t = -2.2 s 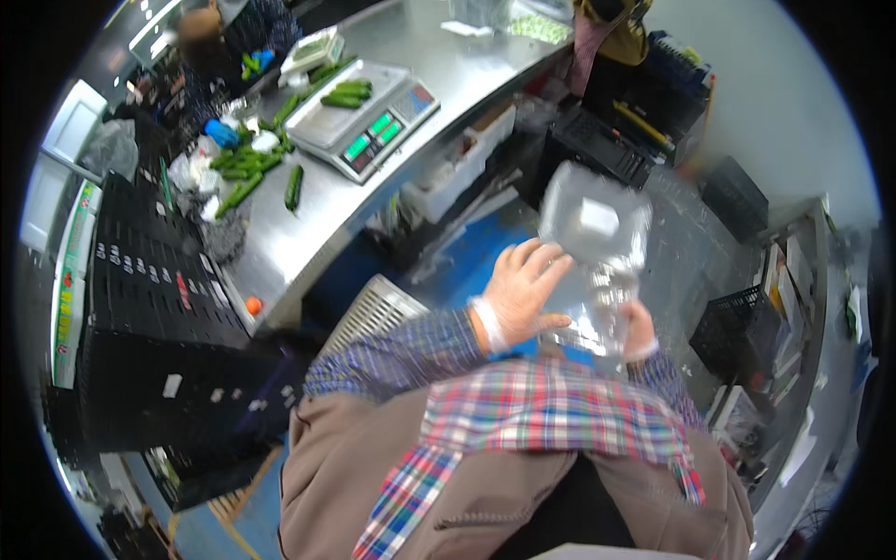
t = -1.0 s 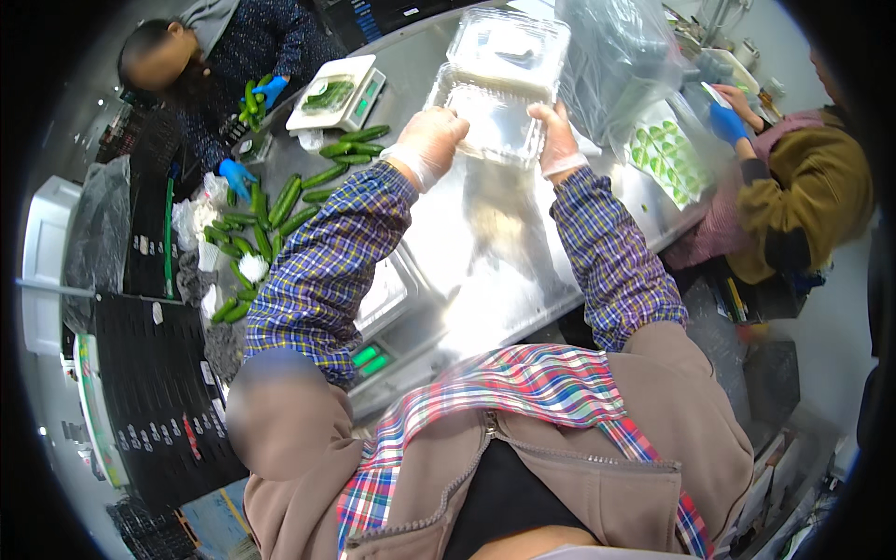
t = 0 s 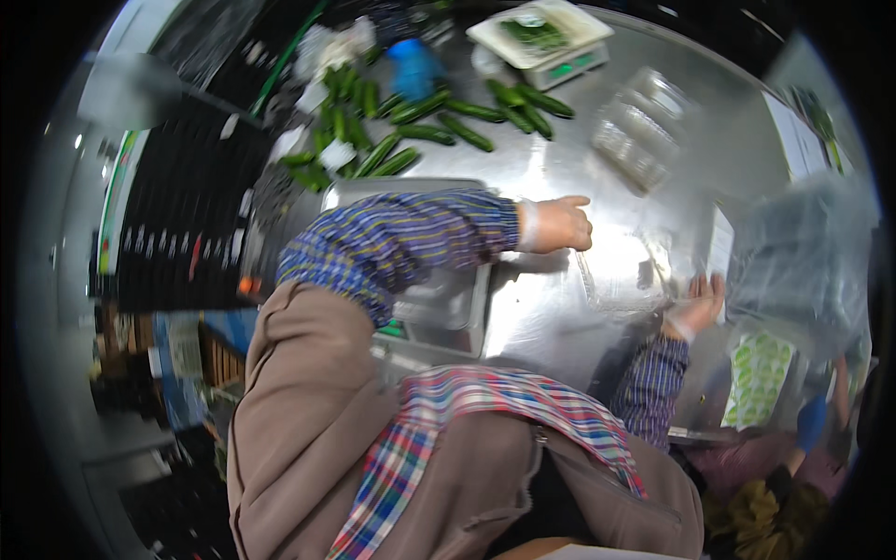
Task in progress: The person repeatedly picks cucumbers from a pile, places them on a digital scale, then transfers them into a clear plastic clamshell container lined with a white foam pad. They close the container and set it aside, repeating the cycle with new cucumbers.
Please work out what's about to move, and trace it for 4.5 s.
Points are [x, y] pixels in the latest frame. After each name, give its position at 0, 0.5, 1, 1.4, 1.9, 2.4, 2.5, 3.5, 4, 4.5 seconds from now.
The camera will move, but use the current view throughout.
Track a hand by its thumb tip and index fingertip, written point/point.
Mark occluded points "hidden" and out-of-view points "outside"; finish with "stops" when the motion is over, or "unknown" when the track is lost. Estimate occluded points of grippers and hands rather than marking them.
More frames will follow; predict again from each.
clear plastic clamshell container: [623, 269] [590, 273] stops
white foam net pad: [336, 155] [336, 155] [357, 150] [368, 261] [409, 322] [425, 313] [431, 317] [485, 326] [458, 358] [449, 463]
left hand: [565, 239]/[576, 245] [444, 167]/[455, 143] [345, 152]/[355, 139] [350, 262]/[350, 243] [394, 330]/[399, 295] [404, 314]/[423, 295] [406, 312]/[427, 297] [456, 309]/[472, 295] [477, 315]/[484, 318] [347, 364]/[352, 388]
right hand: [704, 279]/[711, 271] [710, 327]/[719, 312] [613, 383]/[621, 366] [386, 311]/[398, 282] [427, 335]/[427, 295] [434, 325]/[445, 303] [438, 325]/[445, 307] [513, 331]/[510, 300] [486, 345]/[466, 332] [575, 497]/[559, 504]

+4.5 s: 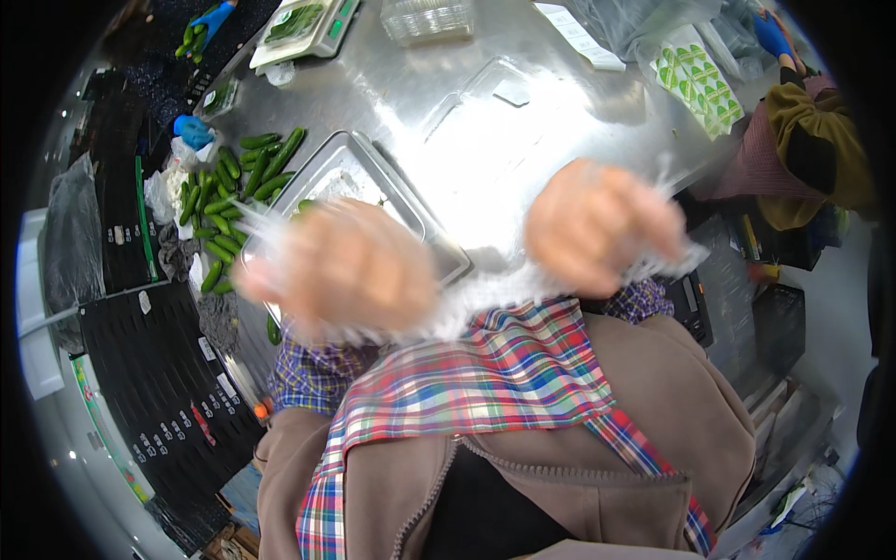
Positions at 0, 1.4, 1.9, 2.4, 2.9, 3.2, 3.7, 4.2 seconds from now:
clear plastic clamshell container: [479, 119] [479, 119] [479, 119] [479, 119] [479, 119] [520, 132] [515, 125] [350, 191]
white foam net pad: [469, 297] [465, 141] [466, 148] [470, 156] [484, 154] [517, 159] [517, 159] [365, 208]
bunch of three cucumbers: [305, 239] [305, 239] [305, 239] [305, 239] [305, 239] [305, 239] [305, 223] [267, 254]
left hand: [271, 283]/[307, 318] [455, 116]/[448, 113] [434, 140]/[429, 133] [462, 128]/[456, 126] [471, 158]/[470, 142] [288, 191]/[258, 192] [351, 225]/[301, 190] [305, 246]/[272, 223]
right hand: [650, 228]/[646, 256] [523, 151]/[520, 140] [493, 171]/[492, 171] [497, 156]/[491, 149] [509, 150]/[510, 142] [551, 126]/[574, 115] [553, 115]/[557, 106] [395, 132]/[398, 114]

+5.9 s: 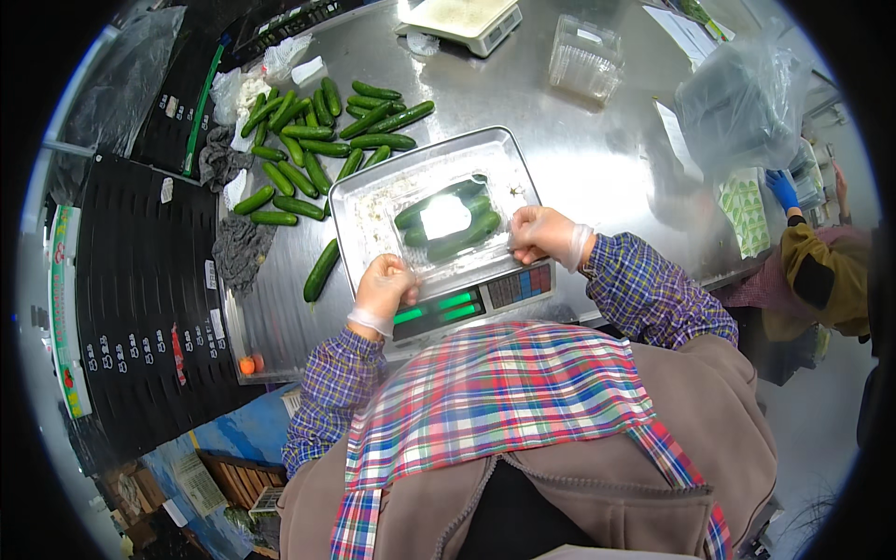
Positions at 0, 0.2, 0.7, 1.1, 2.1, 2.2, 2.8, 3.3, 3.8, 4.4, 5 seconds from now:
stack of clear plastic clamshell containers: [585, 62] [585, 62] [585, 62] [585, 62] [586, 64] [587, 71] [593, 85] [599, 80] stops
clear plastic clamshell container: [448, 224] [438, 204] [467, 108] [459, 85] [340, 49] stops
bunch of three cucumbers: [448, 221] [437, 197] [466, 99] [456, 83] [339, 47] stops
clear plastic clamshell container: hidden hidden hidden hidden hidden hidden hidden [622, 216] [631, 228] [637, 234] [635, 239]
thick green cucumber: [253, 200] [253, 200] [253, 200] [253, 200] [253, 200] [253, 200] [253, 200] [253, 200] [250, 178] [290, 153] [414, 195]
green cucumber: [274, 217] [274, 217] [274, 217] [274, 217] [274, 217] [274, 217] [274, 217] [274, 217] [267, 196] [317, 211] [410, 242]
left hand: [411, 274]/[405, 266] [394, 262]/[388, 253] [350, 214]/[355, 200] [292, 279]/[299, 271] [302, 280]/[308, 273] [300, 287]/[305, 280] [336, 283]/[319, 266] [274, 228]/[277, 210] [261, 195]/[258, 187] [303, 177]/[302, 151] [330, 137]/[339, 123]
right hand: [510, 244]/[514, 237] [510, 227]/[508, 209] [512, 103]/[497, 112] [479, 76]/[478, 92] [617, 89]/[614, 88] [618, 81]/[615, 80] [624, 57]/[628, 53] [618, 244]/[622, 243] [612, 263]/[617, 260] [615, 266]/[618, 262] [619, 269]/[618, 265]

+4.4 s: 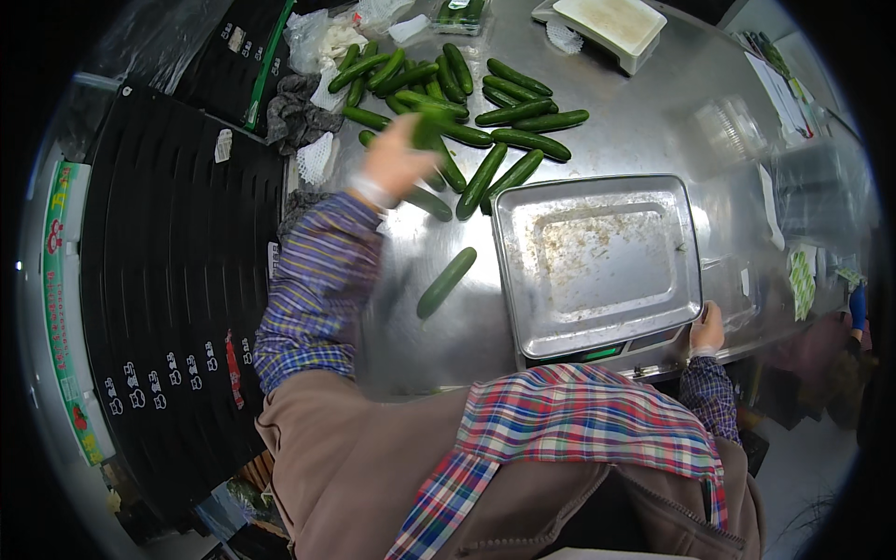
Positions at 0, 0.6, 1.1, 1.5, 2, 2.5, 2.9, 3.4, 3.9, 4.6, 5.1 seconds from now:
clear plastic clamshell container: [728, 287] [728, 293] [727, 294] [717, 284] [711, 270] [715, 254] [710, 254] [720, 260] stops
white foam net pad: [316, 158] [316, 158] [316, 158] [316, 158] [316, 158] [316, 158] [316, 158] [309, 157] [646, 329] [719, 310] [721, 308]
thick green cucumber: [427, 130] [605, 229] stops
green cucumber: [453, 212] [591, 283] stops
dark green cucumber: [367, 118] [367, 118] [357, 95] [611, 242] [576, 243] stops
left hand: [437, 164]/[432, 130] [472, 121]/[486, 107] [366, 112]/[355, 109] [578, 237]/[597, 214] [398, 173]/[399, 158] [334, 226]/[334, 213] [312, 201]/[308, 196] [323, 154]/[309, 162] [657, 288]/[635, 299] [708, 304]/[693, 287] [710, 316]/[714, 275]
right hand: [701, 310]/[704, 306] [705, 314]/[705, 310] [699, 311]/[703, 310] [690, 299]/[695, 301] [683, 291]/[687, 287] [680, 281]/[682, 275] [686, 301]/[690, 288] [736, 324]/[742, 309] [652, 331]/[670, 276] [725, 302]/[728, 273] [718, 304]/[707, 287]

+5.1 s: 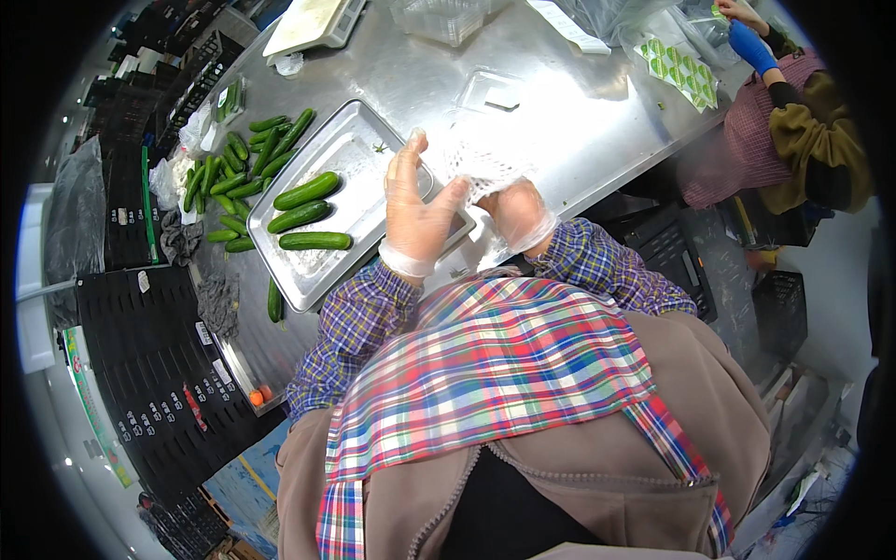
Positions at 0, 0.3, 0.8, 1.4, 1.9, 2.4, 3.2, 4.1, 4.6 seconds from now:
clear plastic clamshell container: [490, 115] [490, 115] [490, 115] [490, 115] [490, 115] [490, 115] [490, 115] [495, 131] [446, 65]
white foam net pad: [483, 168] [482, 177] [475, 212] [465, 264] [464, 187] [481, 226] [466, 156] [505, 162] [449, 95]
thick green cucumber: [307, 190] [307, 190] [307, 190] [307, 190] [307, 190] [307, 190] [307, 190] [315, 192] [248, 206]
dark green cucumber: [300, 217] [300, 217] [300, 217] [300, 217] [300, 217] [300, 217] [300, 217] [310, 217] [231, 210]
left hand: [470, 187]/[437, 144] [468, 194]/[450, 152] [454, 196]/[448, 181] [471, 278]/[461, 266] [361, 146]/[416, 179] [441, 166]/[452, 167] [442, 134]/[438, 132] [307, 243]/[315, 176] [266, 229]/[228, 191]
right hand: [484, 166]/[462, 159] [471, 175]/[443, 166] [515, 142]/[493, 107] [481, 250]/[470, 244] [526, 128]/[510, 124] [505, 188]/[491, 202] [512, 147]/[509, 144] [531, 138]/[559, 122] [515, 71]/[509, 54]

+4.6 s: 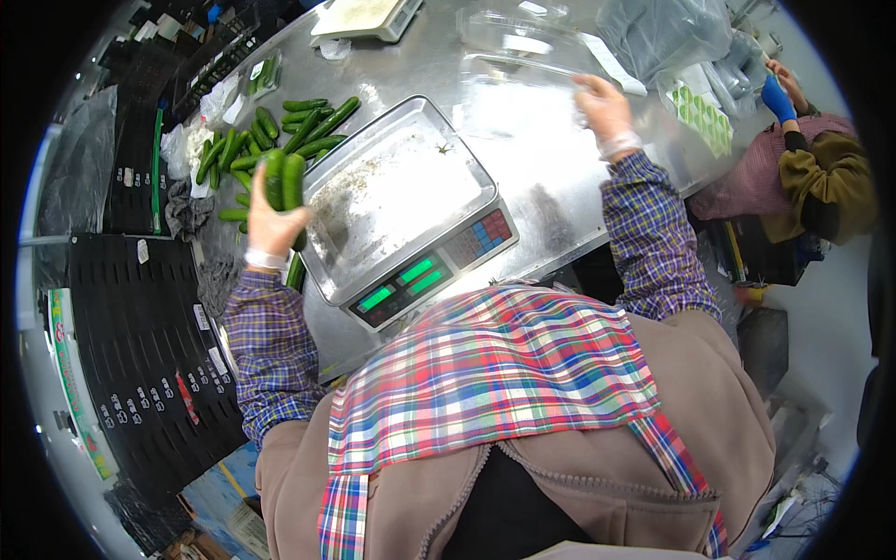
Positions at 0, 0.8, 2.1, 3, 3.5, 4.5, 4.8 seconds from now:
clear plastic clamshell container: [262, 74] [262, 74] [404, 221] [325, 113] [314, 67] stops
clear plastic clamshell container: [518, 81] [374, 191] [391, 223] [318, 110] [314, 67] stops
white foam net pad: [518, 109] [387, 220] hidden hidden hidden hidden hidden
thick green cucumber: [293, 179] [369, 193] [368, 192] [301, 91] hidden hidden hidden
green cucumber: [374, 227] [393, 238] [388, 238] [313, 121] hidden hidden hidden
dark green cucumber: [274, 179] [370, 222] [378, 215] [306, 106] hidden hidden hidden
left hand: [309, 207]/[270, 159] [361, 222]/[310, 176] [356, 272]/[355, 263] [279, 122]/[293, 124] [287, 101]/[278, 100] [317, 158]/[318, 138] [323, 155]/[313, 140]
right hand: [574, 99]/[568, 82] [421, 164]/[422, 151] [451, 215]/[451, 198] [479, 149]/[471, 143] [577, 200]/[570, 193] [573, 213]/[567, 208] [559, 214]/[554, 210]

